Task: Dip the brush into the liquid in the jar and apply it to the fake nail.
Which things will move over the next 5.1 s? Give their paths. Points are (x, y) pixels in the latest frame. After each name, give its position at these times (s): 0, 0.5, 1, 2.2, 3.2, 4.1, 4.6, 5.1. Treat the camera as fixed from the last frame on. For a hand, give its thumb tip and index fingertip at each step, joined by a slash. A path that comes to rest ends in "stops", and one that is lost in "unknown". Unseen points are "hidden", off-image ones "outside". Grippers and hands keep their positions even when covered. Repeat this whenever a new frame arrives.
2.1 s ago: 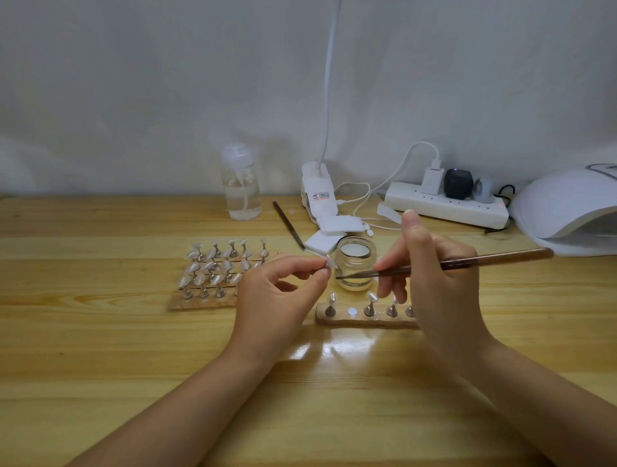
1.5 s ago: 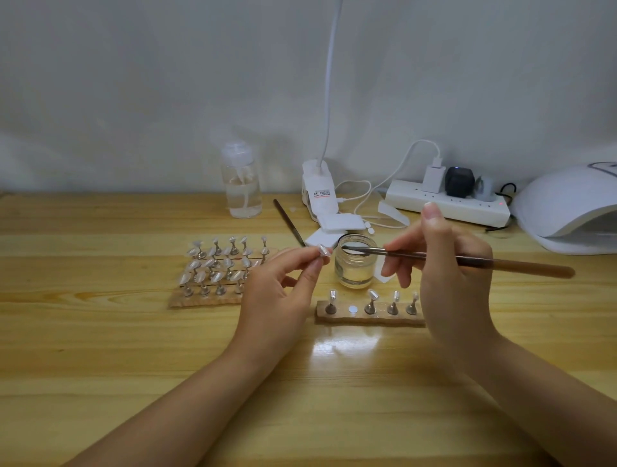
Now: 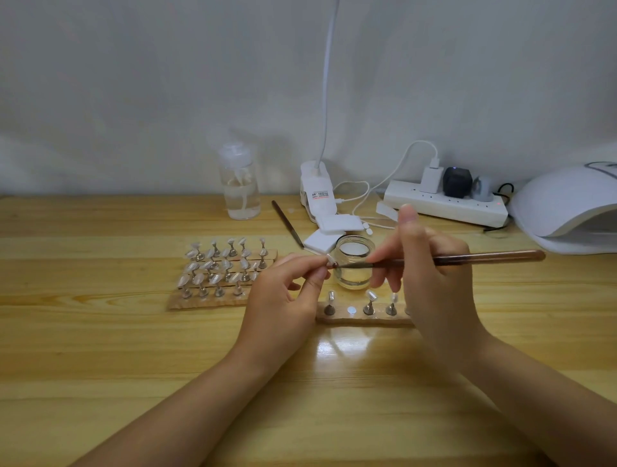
brown-handled nail brush: (439, 260) (450, 264) (393, 279) (404, 304) (416, 313) (405, 198) (414, 193) (443, 208)
fake nail on metal stand: (331, 262) (332, 259) (341, 265) (351, 301) stops
fake nail on metal stand: (369, 302) (369, 302) (369, 302) (369, 302) (367, 288) (336, 266) stops
left hand: (326, 268)/(344, 258) (338, 269)/(351, 256) (341, 277)/(353, 256) (355, 318)/(351, 276) (371, 311)/(372, 286) (337, 277)/(347, 267) stops
right hand: (400, 212)/(365, 264) (400, 205)/(375, 242) (334, 272)/(346, 247) (352, 310)/(358, 281) (365, 295)/(372, 263) (362, 196)/(380, 219) (374, 180)/(389, 206) (412, 188)/(416, 215)

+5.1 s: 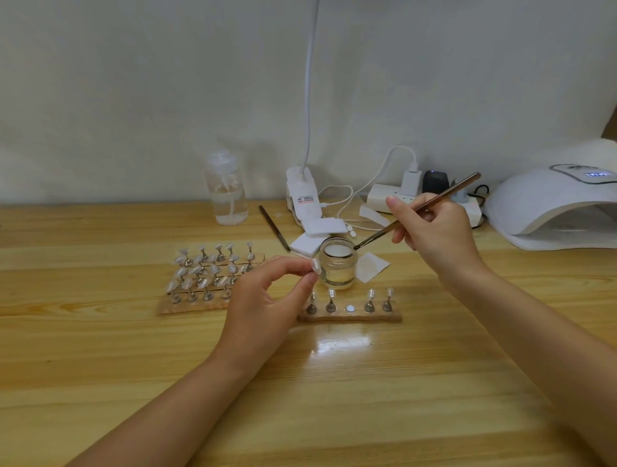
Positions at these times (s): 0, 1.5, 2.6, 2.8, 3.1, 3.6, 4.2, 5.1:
brown-handled nail brush: (417, 211) (413, 282) (429, 276) (409, 274) (421, 272) (416, 271) (431, 278) (424, 286)
right hand: (388, 193)/(394, 217) (365, 241)/(349, 264) (398, 226)/(362, 266) (378, 229)/(348, 262) (389, 224)/(355, 260) (381, 223)/(354, 259) (401, 228)/(365, 261) (391, 236)/(356, 276)

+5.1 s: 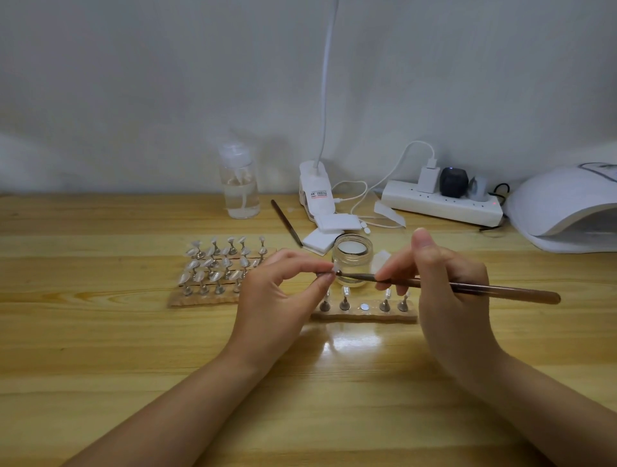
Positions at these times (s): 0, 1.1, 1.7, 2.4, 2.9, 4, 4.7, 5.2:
brown-handled nail brush: (449, 287) (448, 282) (440, 277) (448, 284) (444, 283) stops

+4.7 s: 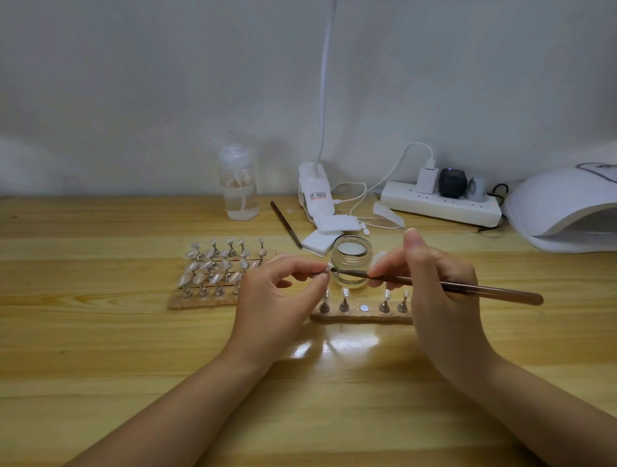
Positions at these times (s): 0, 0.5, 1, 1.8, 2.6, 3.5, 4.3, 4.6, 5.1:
brown-handled nail brush: (437, 285) (441, 285) (438, 286) (446, 286) (426, 273) (429, 273) (431, 274) (445, 273) (451, 271)
right hand: (403, 231)/(367, 273) (412, 228)/(372, 277) (407, 231)/(368, 281) (416, 232)/(373, 279) (398, 224)/(362, 259) (394, 224)/(364, 260) (387, 226)/(362, 258) (404, 230)/(377, 266) (422, 222)/(383, 263)

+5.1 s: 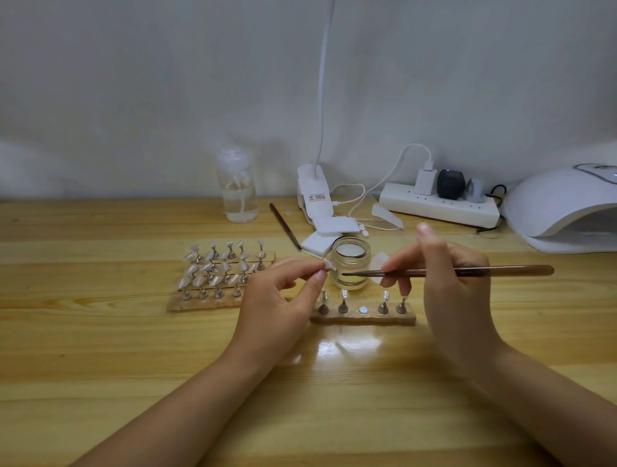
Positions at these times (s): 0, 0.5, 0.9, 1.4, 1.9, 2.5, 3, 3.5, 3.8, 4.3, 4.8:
brown-handled nail brush: (448, 272) (409, 280) (396, 297) (420, 282) (402, 296) (397, 296) (403, 289) (401, 299) (407, 295) (399, 302) (458, 252)
fake nail on metal stand: (329, 266) (340, 272) (351, 280) (377, 271) (362, 294) (361, 293) stops
fake nail on metal stand: (384, 302) (384, 302) (384, 302) (384, 302) (384, 302) (384, 302) (379, 287) (375, 290) (376, 283) (367, 283) (340, 268)
wooden nail stand holder strip: (363, 314) (363, 314) (363, 314) (363, 314) (363, 314) (357, 308) stops
left hand: (326, 272)/(339, 258) (342, 282)/(349, 264) (351, 293)/(360, 276) (359, 314)/(347, 261) (350, 312)/(349, 275) (343, 305)/(342, 264) (336, 299)/(331, 248) (336, 300)/(331, 253) (347, 301)/(340, 249) (358, 296)/(368, 275) (333, 284)/(346, 267)
right hand: (419, 224)/(381, 264) (356, 272)/(358, 252) (345, 287)/(351, 258) (358, 278)/(377, 247) (350, 300)/(358, 270) (349, 300)/(354, 272) (368, 287)/(367, 267) (363, 291)/(365, 273) (367, 282)/(370, 267) (358, 284)/(360, 267) (444, 208)/(390, 228)

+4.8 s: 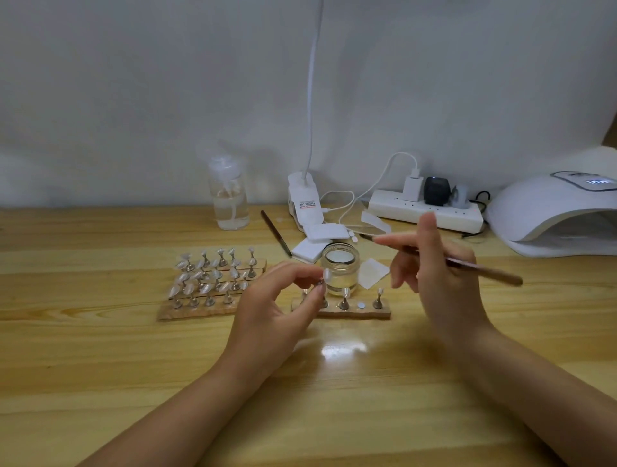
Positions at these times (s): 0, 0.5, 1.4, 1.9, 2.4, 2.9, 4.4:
brown-handled nail brush: (441, 258) (375, 213) (421, 213) (425, 226) (417, 281) (408, 318) (406, 319)
right hand: (426, 217)/(376, 236) (340, 191)/(353, 235) (399, 181)/(399, 221) (412, 192)/(401, 230) (389, 240)/(356, 249) (378, 261)/(345, 290) (382, 263)/(345, 286)

